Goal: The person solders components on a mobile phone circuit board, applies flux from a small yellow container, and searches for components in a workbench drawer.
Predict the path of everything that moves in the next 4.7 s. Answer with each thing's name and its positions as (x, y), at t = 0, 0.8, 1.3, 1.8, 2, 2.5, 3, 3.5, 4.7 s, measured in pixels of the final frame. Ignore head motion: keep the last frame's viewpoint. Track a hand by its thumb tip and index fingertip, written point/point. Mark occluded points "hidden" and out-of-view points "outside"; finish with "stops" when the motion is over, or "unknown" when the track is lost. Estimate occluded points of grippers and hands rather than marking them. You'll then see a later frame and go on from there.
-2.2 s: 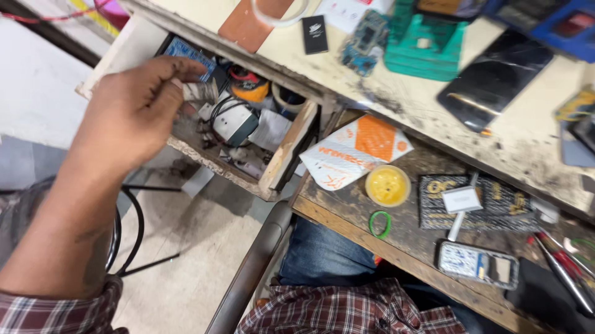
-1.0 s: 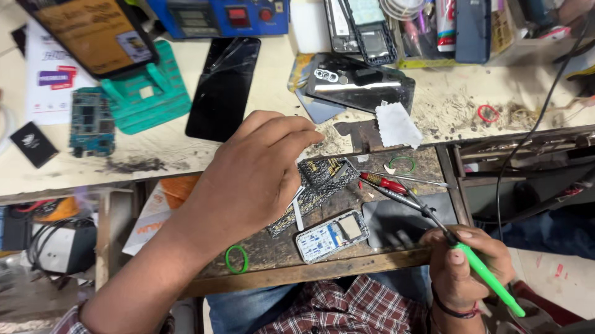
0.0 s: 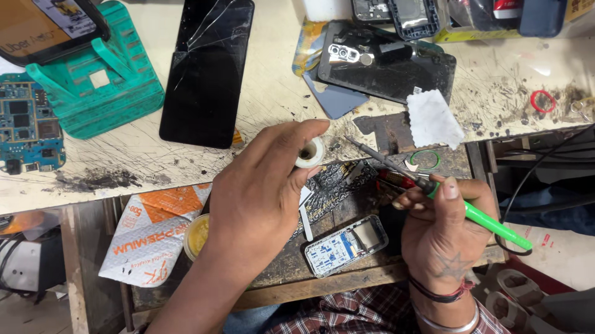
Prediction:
green-handled soldering iron: (437, 192) (429, 186) (428, 187) (427, 186) (427, 187) (426, 186) (427, 187) (427, 189) (426, 193)

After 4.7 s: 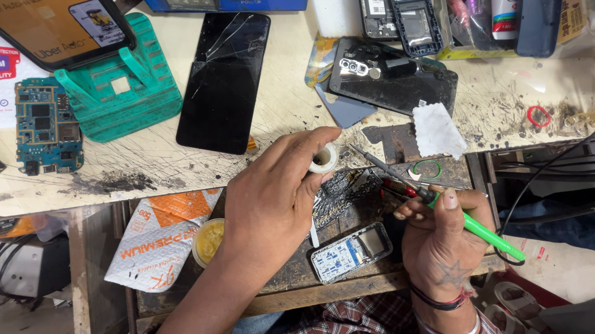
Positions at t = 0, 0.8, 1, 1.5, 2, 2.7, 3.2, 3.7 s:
green-handled soldering iron: (435, 201) (433, 204) (433, 204) (430, 210) (422, 223) (403, 231) (394, 236) (389, 235)
right hand: (454, 195)/(438, 200) (450, 201)/(441, 202) (447, 202)/(438, 202) (441, 210)/(434, 209) (422, 221)/(431, 214) (400, 227)/(417, 218) (388, 233)/(405, 222) (381, 230)/(397, 220)

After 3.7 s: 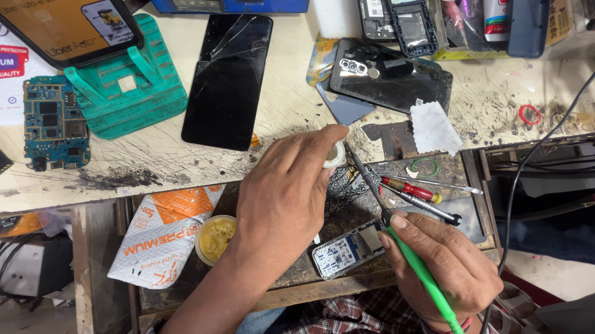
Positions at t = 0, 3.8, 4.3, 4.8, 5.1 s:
white solder wire spool: (334, 154) outside stops
green-handled soldering iron: (391, 230) hidden hidden (464, 272) (457, 286)
small round yellow flux container: (217, 238) (217, 238) (217, 238) (217, 238) (223, 259)
left hand: (327, 171)/(338, 127) outside outside outside (209, 302)/(168, 244)

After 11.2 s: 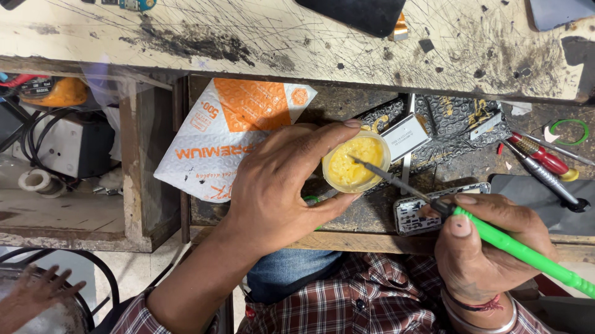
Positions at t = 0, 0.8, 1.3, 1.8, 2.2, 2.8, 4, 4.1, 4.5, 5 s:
green-handled soldering iron: (457, 214) (459, 220) (466, 223) (467, 225) (471, 229) (458, 224) (459, 218) (455, 221) (459, 223) (454, 227)
right hand: (464, 212)/(476, 214) (464, 219)/(477, 215) (467, 219)/(477, 218) (473, 222)/(483, 221) (477, 230)/(488, 223) (464, 221)/(476, 219) (464, 215)/(479, 216) (461, 216)/(474, 216) (463, 221)/(478, 216) (454, 223)/(474, 224)

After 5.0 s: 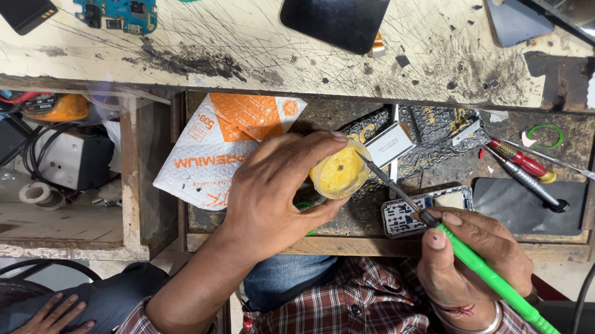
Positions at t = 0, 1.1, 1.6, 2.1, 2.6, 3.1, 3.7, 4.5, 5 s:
green-handled soldering iron: (439, 227) (440, 222) (441, 220) (473, 220) (471, 220) (444, 219) (438, 225) (442, 227) (438, 225)
right hand: (438, 224)/(458, 224) (441, 220)/(455, 217) (448, 216)/(461, 216) (492, 221)/(487, 217) (491, 221)/(489, 218) (454, 220)/(463, 212) (449, 223)/(464, 217) (442, 224)/(455, 219) (441, 225)/(455, 216)

